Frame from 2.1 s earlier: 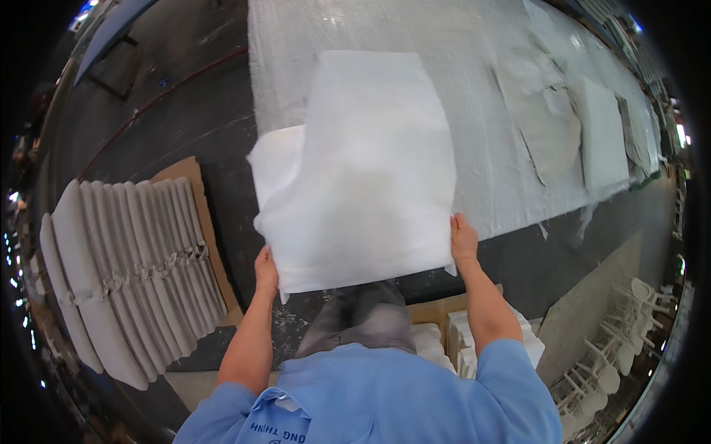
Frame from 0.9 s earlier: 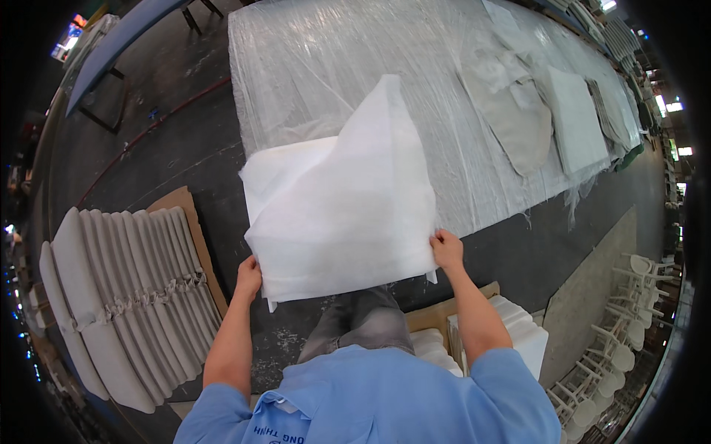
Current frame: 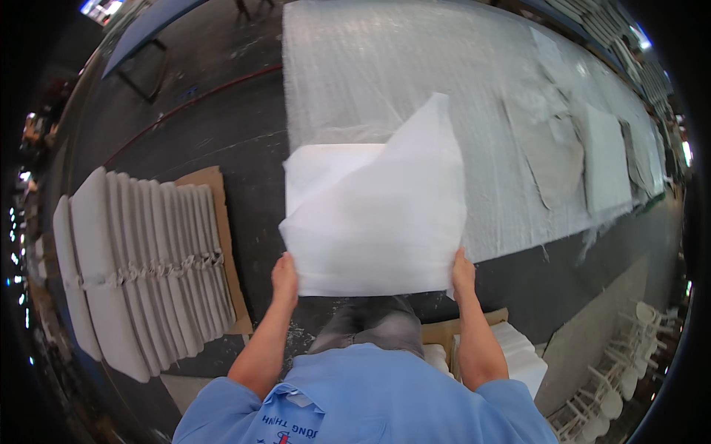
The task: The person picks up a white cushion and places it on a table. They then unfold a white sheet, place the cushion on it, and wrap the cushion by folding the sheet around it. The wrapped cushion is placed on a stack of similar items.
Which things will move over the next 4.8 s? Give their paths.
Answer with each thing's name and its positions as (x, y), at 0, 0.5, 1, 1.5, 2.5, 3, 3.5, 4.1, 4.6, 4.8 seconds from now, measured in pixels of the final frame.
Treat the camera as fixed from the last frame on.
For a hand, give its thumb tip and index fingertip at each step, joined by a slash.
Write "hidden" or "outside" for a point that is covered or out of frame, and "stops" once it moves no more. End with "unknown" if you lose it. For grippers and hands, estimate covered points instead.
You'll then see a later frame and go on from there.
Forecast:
white batting sheet: (380, 216) (381, 211) (373, 201) (369, 197) (373, 195) (371, 197) (374, 193) stops
left hand: (286, 250)/(295, 254) (282, 244)/(261, 232) (275, 185)/(282, 191) (287, 189)/(295, 192) (273, 174)/(279, 182) (285, 179)/(290, 178) (284, 149)/(288, 157) (279, 156)/(288, 165) (275, 189)/(284, 195) (274, 188)/(289, 194)
right hand: (461, 246)/(452, 255) (463, 225)/(467, 228) (463, 197)/(458, 203) (457, 200)/(451, 206) (462, 179)/(465, 189) (452, 184)/(455, 189) (461, 152)/(461, 165) (451, 158)/(455, 166) (455, 178)/(455, 191) (465, 181)/(456, 193)

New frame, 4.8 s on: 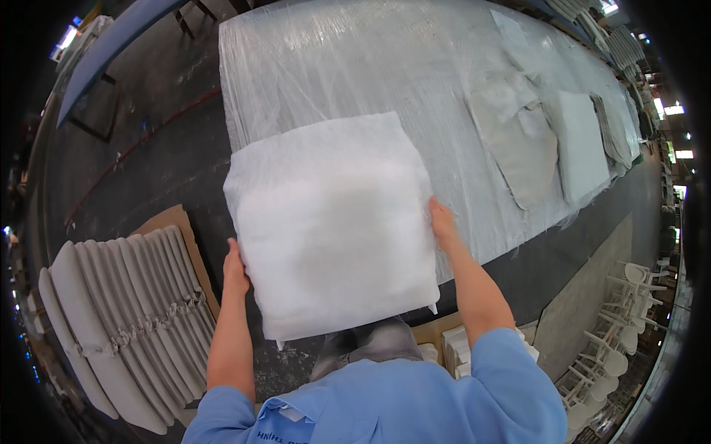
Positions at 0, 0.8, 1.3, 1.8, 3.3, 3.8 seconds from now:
white batting sheet: (331, 225) (333, 224) (330, 224) (335, 228) (333, 238) (332, 240)
left hand: (234, 238)/(250, 240) (226, 266)/(230, 264) (249, 264)/(261, 268) (260, 288)/(267, 291) (259, 257)/(260, 254) (240, 258)/(250, 263)
right hand: (430, 197)/(422, 211) (444, 223)/(442, 220) (426, 216)/(418, 230) (439, 238)/(426, 249) (421, 218)/(425, 221) (426, 229)/(421, 235)

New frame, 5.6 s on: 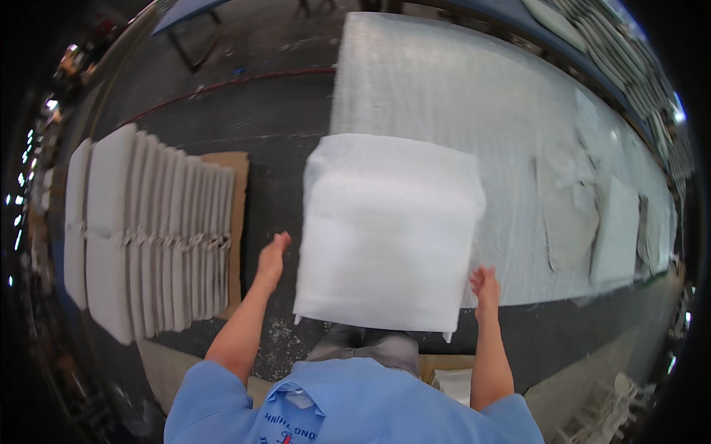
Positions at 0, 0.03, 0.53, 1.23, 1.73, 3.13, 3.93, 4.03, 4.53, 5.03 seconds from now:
white batting sheet: (389, 231) (389, 231) (390, 232) (390, 233) (410, 263) (377, 230) (370, 214) (380, 209) (372, 231) (383, 231)
white foam seat cushion: (387, 251) (387, 251) (387, 251) (390, 247) (405, 287) hidden hidden hidden (358, 280) (395, 321)
left hand: (282, 233)/(290, 236) (285, 223)/(293, 224) (300, 179)/(306, 193) (313, 179)/(313, 198) (327, 167)/(339, 180) (355, 210)/(353, 206) (370, 209)/(367, 199) (360, 197)/(355, 187) (483, 299)/(479, 280) (492, 314)/(487, 292)
right hand: (491, 266)/(477, 268) (493, 257)/(479, 258) (480, 212)/(471, 225) (474, 212)/(463, 219) (529, 274)/(509, 266) (499, 195)/(518, 176) (463, 224)/(476, 218) (465, 222)/(478, 215) (447, 211)/(454, 209) (478, 223)/(464, 211)

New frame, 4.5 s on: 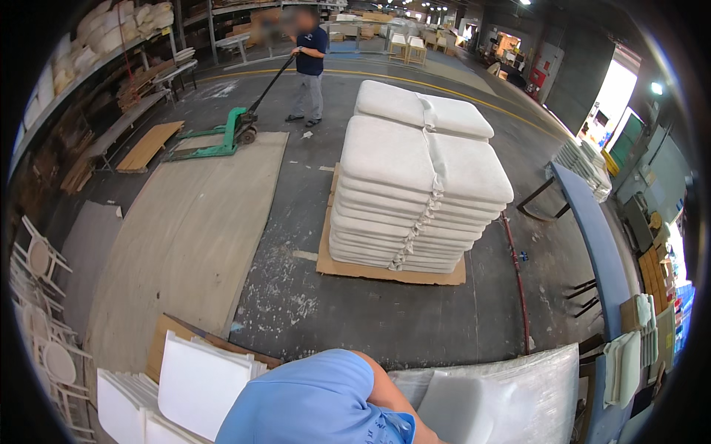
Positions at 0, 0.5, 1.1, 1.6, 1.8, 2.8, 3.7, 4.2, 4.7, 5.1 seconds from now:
white batting sheet: (458, 406) (474, 420) (464, 433) (469, 441) (467, 441) outside (457, 438) (457, 419) (457, 409) (453, 412)
white foam seat cushion: (455, 411) (462, 429) (455, 443) outside outside (446, 443) (452, 437) (454, 423) (453, 413) (449, 416)
right hand: outside outside outside outside outside outside outside (488, 432)/(467, 429) (481, 397)/(481, 393) (461, 437)/(451, 434)

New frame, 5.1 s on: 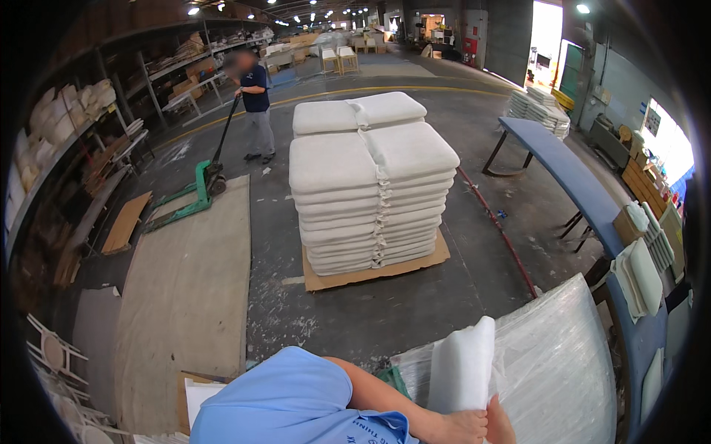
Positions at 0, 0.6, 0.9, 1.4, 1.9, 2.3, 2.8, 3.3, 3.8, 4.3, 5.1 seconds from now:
white batting sheet: (462, 377) (464, 398) (467, 413) (465, 412) (460, 424) (458, 428) (468, 426) (475, 421) (476, 415) (465, 416) (464, 416)
white foam seat cushion: (460, 382) (463, 401) (464, 417) (462, 415) (459, 426) (456, 429) (466, 428) (472, 423) (474, 417) (463, 419) (461, 419)
left hand: outside outside outside outside outside outside outside outside outside stops
right hand: (483, 401)/(472, 402) (475, 411)/(466, 411) outside outside/(450, 443) outside outside outside outside outside (445, 442)/(448, 435) (474, 421)/(462, 416)

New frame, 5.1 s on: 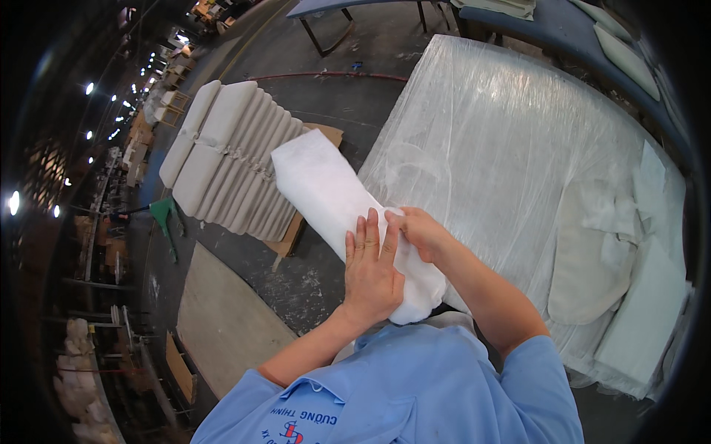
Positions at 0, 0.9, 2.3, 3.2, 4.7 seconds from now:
white batting sheet: (353, 220) (350, 209) (337, 206) (354, 228) (341, 216)
white foam seat cushion: (355, 224) (350, 215) (338, 215) (355, 231) (341, 218)
left hand: (389, 269)/(391, 218) (358, 248)/(367, 226) (320, 219)/(325, 195) (321, 216)/(329, 192) (319, 198)/(327, 170)
right hand: (386, 216)/(388, 221) (384, 234)/(386, 225) (350, 207)/(358, 214) (352, 193)/(365, 197) (341, 194)/(343, 193)

